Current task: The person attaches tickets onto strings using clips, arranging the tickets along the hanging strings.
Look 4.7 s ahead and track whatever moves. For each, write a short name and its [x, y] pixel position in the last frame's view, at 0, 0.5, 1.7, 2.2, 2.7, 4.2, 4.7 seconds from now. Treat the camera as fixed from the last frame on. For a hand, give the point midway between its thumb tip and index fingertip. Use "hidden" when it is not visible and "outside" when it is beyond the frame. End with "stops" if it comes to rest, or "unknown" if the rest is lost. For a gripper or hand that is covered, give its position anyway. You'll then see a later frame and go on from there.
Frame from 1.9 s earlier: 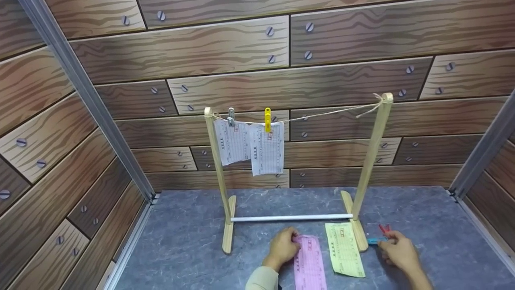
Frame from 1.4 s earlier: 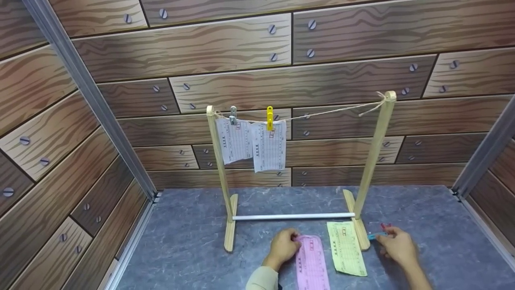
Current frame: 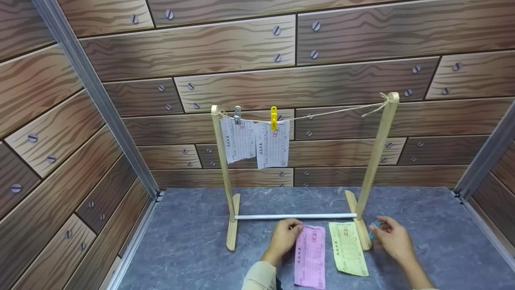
pink ticket: [310, 256] [310, 251] [308, 239] [309, 235] [308, 224] [309, 202] [312, 191]
blue clip: [374, 230] [373, 225] [361, 206] [357, 201] [358, 200] [362, 185] [358, 185]
left hand: [309, 227] [310, 222] [308, 213] [309, 209] [306, 200] [309, 179] [311, 169]
right hand: [376, 223] [372, 217] [363, 205] [358, 202] [359, 200] [366, 185] [363, 184]

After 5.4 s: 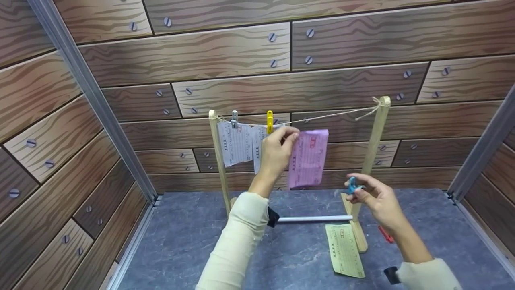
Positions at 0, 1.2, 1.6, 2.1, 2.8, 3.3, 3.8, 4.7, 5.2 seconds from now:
pink ticket: [308, 159] [310, 148] [310, 146] [310, 151] [305, 155] [310, 153] [307, 152] [303, 150] [303, 150]
blue clip: [352, 186] [350, 171] [337, 139] [317, 124] [305, 122] stops
left hand: [304, 137] [301, 130] [302, 130] [300, 131] [300, 134] [300, 134] [298, 132] [303, 172] [312, 200]
right hand: [356, 186] [353, 171] [339, 143] [319, 122] [307, 127] [330, 120] [365, 127] [396, 166] [394, 202]

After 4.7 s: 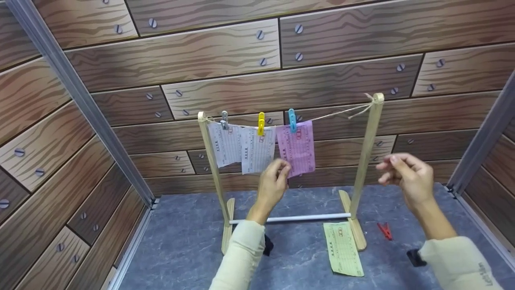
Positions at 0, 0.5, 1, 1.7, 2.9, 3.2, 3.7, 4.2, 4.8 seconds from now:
light green ticket: [343, 249] [343, 249] [343, 249] [343, 252] [334, 260] [331, 262] [332, 264] [332, 264] [328, 268]
red clip: [385, 231] [385, 231] [385, 231] [385, 227] [392, 233] [392, 234] [391, 238] [388, 245] [379, 233]
left hand: [297, 171] [307, 199] [330, 227] [333, 234] [329, 237] stops
right hand: [391, 163] [391, 198] [387, 226] [391, 231] [399, 233] [398, 234] [396, 238] [393, 244] [382, 229]

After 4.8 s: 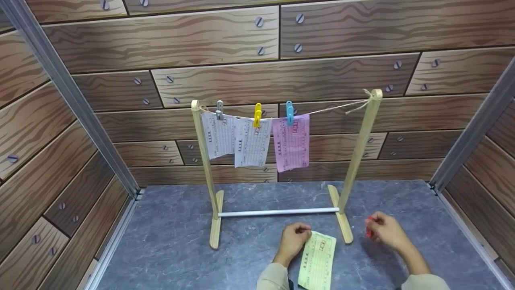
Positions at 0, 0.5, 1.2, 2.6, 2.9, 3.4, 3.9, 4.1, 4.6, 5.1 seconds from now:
light green ticket: [317, 261] [317, 260] [318, 254] [328, 157] [323, 138] [332, 126] [342, 133] [342, 132] [342, 133] [343, 137]
red clip: [369, 228] [368, 209] [364, 171] [373, 164] [376, 163] [378, 163] [379, 161] [380, 159] [379, 146] [357, 103]
left hand: [316, 231] [316, 231] [314, 224] [314, 149] [314, 132] [324, 123] [329, 118] [328, 113] [328, 115] [329, 118]
right hand: [370, 224] [369, 203] [363, 174] [368, 167] [371, 166] [373, 166] [375, 164] [375, 161] [374, 149] [360, 105]

